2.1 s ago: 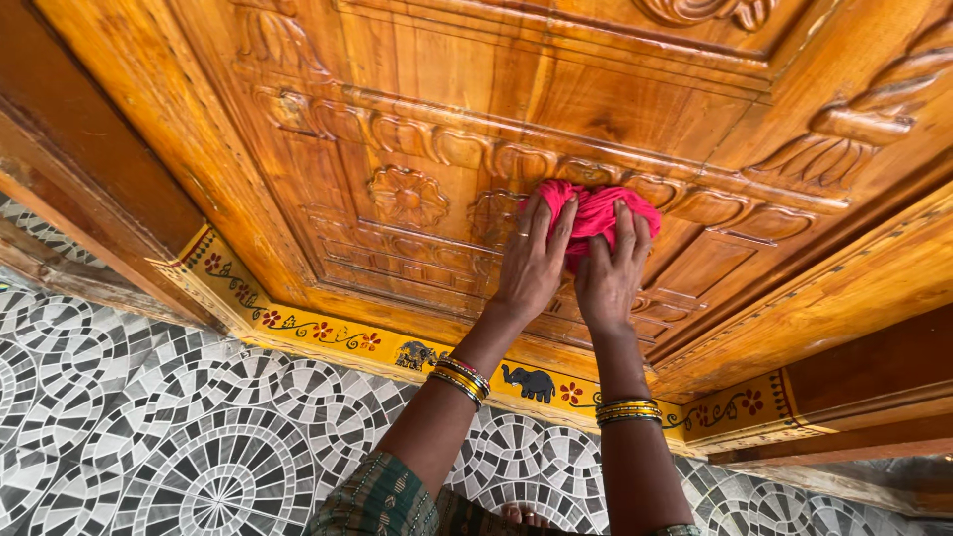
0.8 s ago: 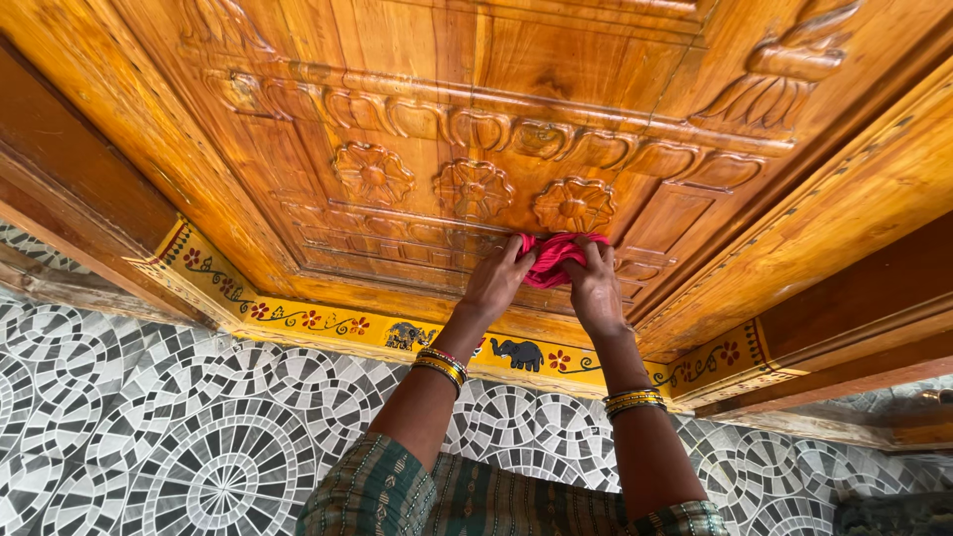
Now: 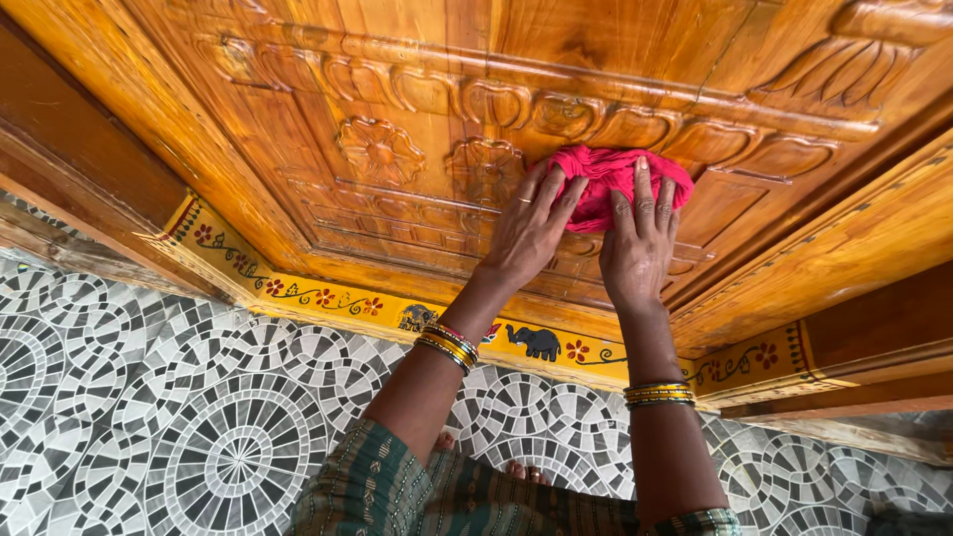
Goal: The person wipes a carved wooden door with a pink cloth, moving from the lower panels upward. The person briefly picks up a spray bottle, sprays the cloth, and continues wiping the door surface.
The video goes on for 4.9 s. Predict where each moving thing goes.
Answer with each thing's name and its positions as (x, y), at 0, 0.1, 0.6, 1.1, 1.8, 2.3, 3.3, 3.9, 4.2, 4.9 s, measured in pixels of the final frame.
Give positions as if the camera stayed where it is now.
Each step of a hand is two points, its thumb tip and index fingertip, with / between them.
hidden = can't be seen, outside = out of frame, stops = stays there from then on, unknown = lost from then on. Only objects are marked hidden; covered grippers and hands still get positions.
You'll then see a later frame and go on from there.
pink cloth: (614, 185) (603, 188) (565, 237) (571, 243) (583, 248) (578, 253) (524, 291) (433, 341) (433, 342) (571, 371)
left hand: (553, 217)/(582, 175) (552, 223)/(573, 183) (529, 265)/(540, 233) (537, 260)/(548, 239) (555, 257)/(558, 247) (555, 266)/(558, 214) (503, 291)/(517, 258) (410, 344)/(413, 320) (425, 372)/(416, 336) (462, 401)/(469, 352)
right hand: (616, 218)/(615, 192) (604, 226)/(603, 201) (572, 270)/(568, 251) (579, 268)/(568, 246) (591, 267)/(585, 246) (591, 266)/(590, 247) (520, 290)/(520, 271) (455, 350)/(435, 325) (440, 380)/(420, 342) (587, 390)/(571, 368)

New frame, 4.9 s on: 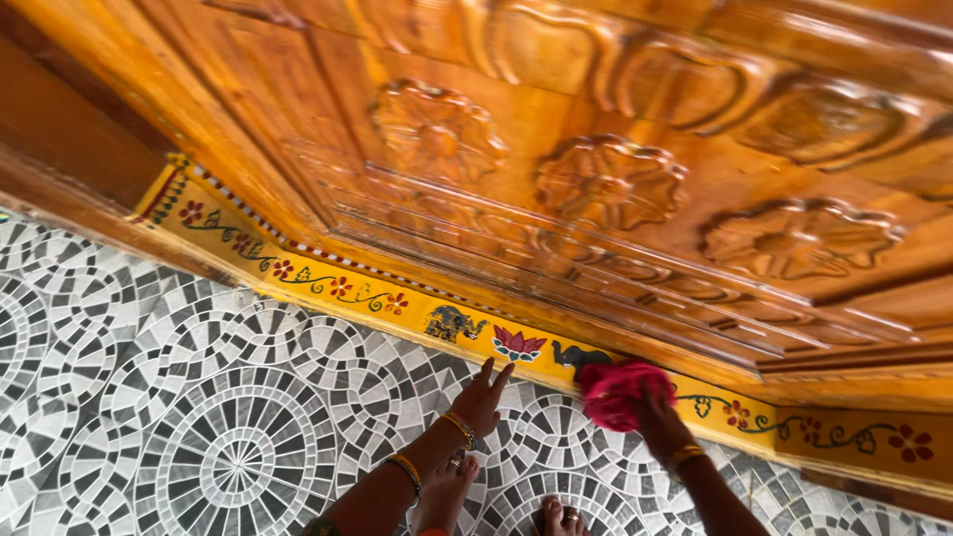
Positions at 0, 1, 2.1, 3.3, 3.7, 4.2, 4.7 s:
pink cloth: (622, 395) (527, 356) (436, 325) (357, 308) (510, 362) (630, 358) (696, 340)
left hand: (495, 414)/(509, 361) (502, 394)/(523, 344) (419, 337)/(421, 321) (355, 326)/(351, 301) (504, 376)/(504, 365) (633, 349)/(621, 311) (655, 337)/(642, 298)
right hand: (639, 420)/(623, 391) (530, 383)/(526, 348) (450, 357)/(431, 331) (378, 361)/(370, 323) (543, 384)/(536, 364) (652, 364)/(666, 322) (729, 355)/(723, 304)

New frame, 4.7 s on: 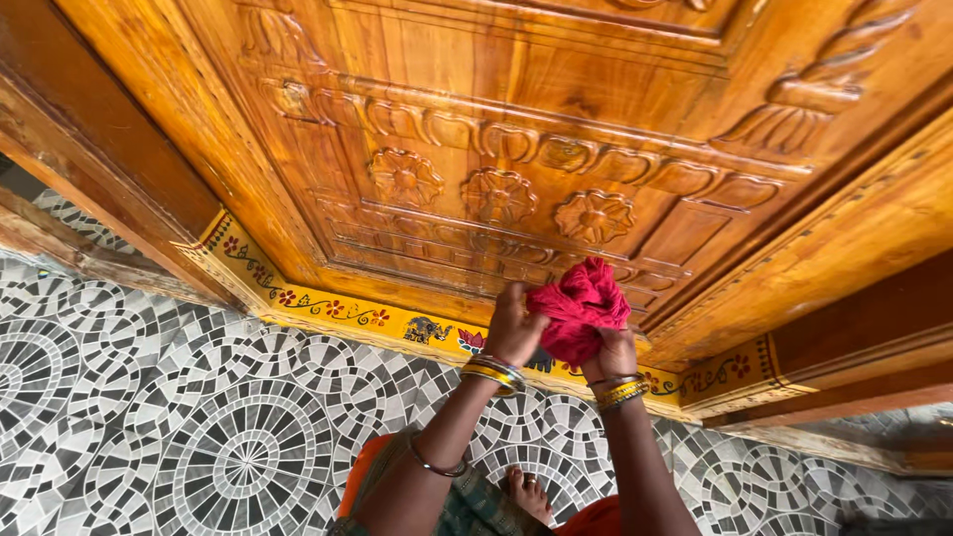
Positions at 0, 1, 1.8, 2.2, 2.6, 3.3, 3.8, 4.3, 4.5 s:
pink cloth: (579, 310) (557, 296) (562, 329) (538, 295) (558, 300) (543, 313) (541, 307) (537, 314) (553, 314)
left hand: (551, 310)/(541, 286) (518, 284)/(520, 272) (557, 323)/(558, 298) (515, 274)/(522, 262) (501, 271)/(509, 282) (523, 274)/(530, 276) (533, 278)/(526, 274) (548, 294)/(531, 279) (547, 302)/(541, 282)
right hand: (599, 316)/(595, 285) (595, 304)/(598, 283) (587, 299)/(582, 300) (574, 310)/(591, 279) (581, 307)/(585, 284) (539, 337)/(556, 279) (569, 304)/(579, 278) (551, 318)/(556, 303) (582, 303)/(586, 297)

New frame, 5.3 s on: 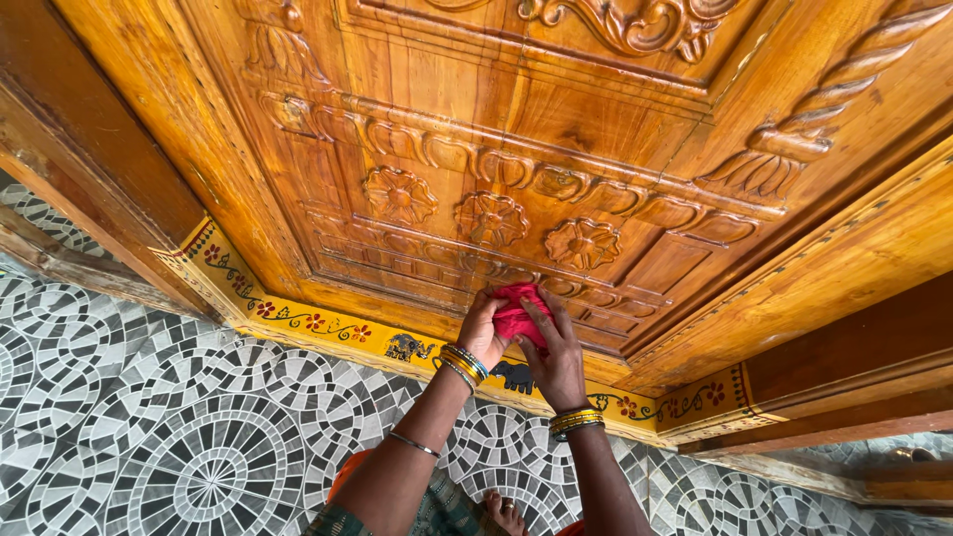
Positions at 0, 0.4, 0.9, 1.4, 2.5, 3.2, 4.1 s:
pink cloth: (518, 311) (527, 306) (542, 283) outside outside outside (619, 55)
left hand: (503, 295)/(506, 285) (528, 317)/(508, 283) (542, 309)/(527, 247) outside (605, 33)/outside (622, 42)/outside (593, 73)/(639, 20)
right hand: (517, 337)/(525, 299) (534, 331)/(541, 297) (549, 313)/(549, 269) outside (664, 54)/outside (640, 74)/outside (653, 104)/(646, 55)

